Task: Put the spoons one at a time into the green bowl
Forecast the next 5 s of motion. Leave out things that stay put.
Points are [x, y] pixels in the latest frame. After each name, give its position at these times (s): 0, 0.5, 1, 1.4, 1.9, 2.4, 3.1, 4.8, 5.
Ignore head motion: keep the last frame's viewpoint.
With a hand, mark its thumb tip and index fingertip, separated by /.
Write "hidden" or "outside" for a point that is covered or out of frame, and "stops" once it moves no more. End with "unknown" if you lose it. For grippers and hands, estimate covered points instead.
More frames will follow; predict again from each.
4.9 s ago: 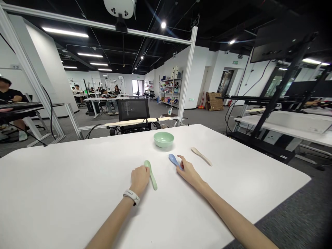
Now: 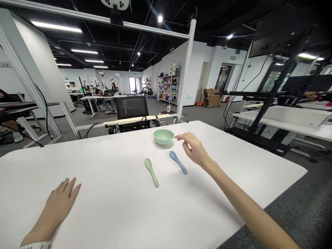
beige plastic spoon: hidden [202, 153] [202, 153] [202, 153] [202, 153] [196, 148] [178, 134] [168, 139] [168, 139]
right hand: [185, 141]/[174, 139] [182, 153]/[177, 151] [182, 153]/[177, 152] [182, 153]/[177, 152] [181, 153]/[176, 151] [194, 146]/[192, 146] [178, 135]/[179, 138] [184, 153]/[180, 152] [184, 154]/[180, 152]

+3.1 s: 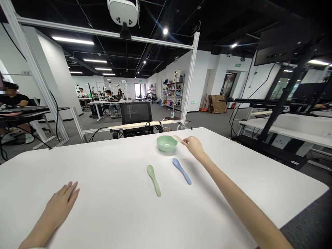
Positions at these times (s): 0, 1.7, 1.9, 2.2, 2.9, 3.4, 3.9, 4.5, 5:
green plastic spoon: [155, 180] [155, 180] [155, 180] [155, 180] [155, 180] [153, 177] [152, 173] [193, 154] [205, 158]
beige plastic spoon: [182, 141] [171, 145] [171, 145] [171, 145] [168, 144] [142, 167] [138, 177] [152, 179] [153, 180]
left hand: [77, 192]/[77, 185] [74, 193]/[76, 184] [74, 192]/[74, 184] [75, 191]/[74, 184] [76, 191]/[76, 184] [135, 170]/[139, 181] [138, 170]/[135, 184] [149, 172]/[150, 179] [150, 172]/[150, 180]
right hand: [182, 142]/[182, 145] [188, 161]/[183, 159] [188, 162]/[183, 160] [185, 147]/[180, 144] [169, 143]/[169, 140] [146, 172]/[141, 163] [148, 174]/[150, 168] [194, 155]/[192, 150] [204, 159]/[203, 161]

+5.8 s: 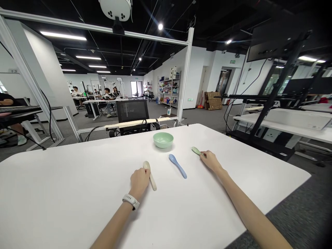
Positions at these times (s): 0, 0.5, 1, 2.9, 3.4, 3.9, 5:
beige plastic spoon: [150, 176] [151, 175] [151, 176] [150, 175] [149, 170] [163, 138] [166, 143]
right hand: [201, 154]/[199, 155] [201, 154]/[199, 155] [198, 153]/[199, 155] [177, 152]/[173, 151] [152, 175]/[149, 171] [165, 136]/[165, 138] [184, 157]/[179, 155]

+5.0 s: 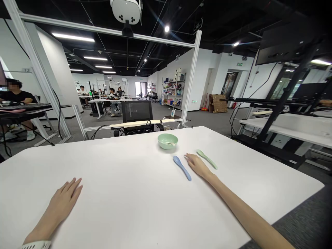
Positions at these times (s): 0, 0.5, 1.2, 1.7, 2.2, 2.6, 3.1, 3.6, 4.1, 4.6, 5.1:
blue plastic spoon: [182, 167] [182, 167] [182, 167] [182, 167] [182, 167] [195, 160] [210, 151] [188, 162] [188, 161] [207, 154] [206, 156]
green plastic spoon: [206, 158] [206, 158] [206, 158] [206, 158] [206, 158] [206, 158] [206, 158] [184, 164] stops
beige plastic spoon: [171, 144] [171, 144] [169, 142] [165, 137] [145, 173] [151, 176] stops
left hand: [79, 188]/[79, 180] [79, 188]/[79, 180] [79, 189]/[80, 180] [80, 188]/[80, 179] [134, 180]/[138, 170] [152, 182]/[152, 172] [153, 185]/[153, 172] stops
right hand: [189, 159]/[183, 156] [188, 160]/[183, 158] [172, 140]/[170, 140] [167, 140]/[165, 139] [149, 180]/[143, 178] [170, 163]/[172, 161] [205, 157]/[208, 155] [185, 168]/[189, 167] [184, 165]/[188, 163] [208, 155]/[207, 155] [205, 156]/[206, 158]

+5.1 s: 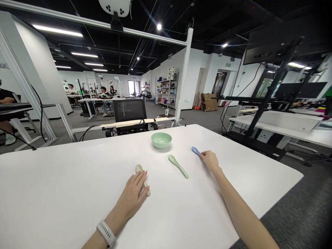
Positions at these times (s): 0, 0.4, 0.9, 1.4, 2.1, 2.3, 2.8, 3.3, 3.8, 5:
left hand: [147, 187]/[149, 172] [147, 187]/[149, 172] [147, 187]/[148, 173] [148, 186]/[147, 173] [149, 187]/[149, 173] [149, 187]/[149, 173] [148, 187]/[149, 173] [148, 187]/[149, 173] [101, 178]/[100, 166] [69, 192]/[65, 184]
right hand: [199, 154]/[199, 156] [200, 155]/[199, 156] [202, 155]/[200, 156] [202, 155]/[200, 154] [201, 156]/[199, 155] [201, 155]/[199, 155] [198, 154]/[199, 154] [201, 155]/[199, 154] [184, 154]/[180, 150] [179, 153]/[175, 149]

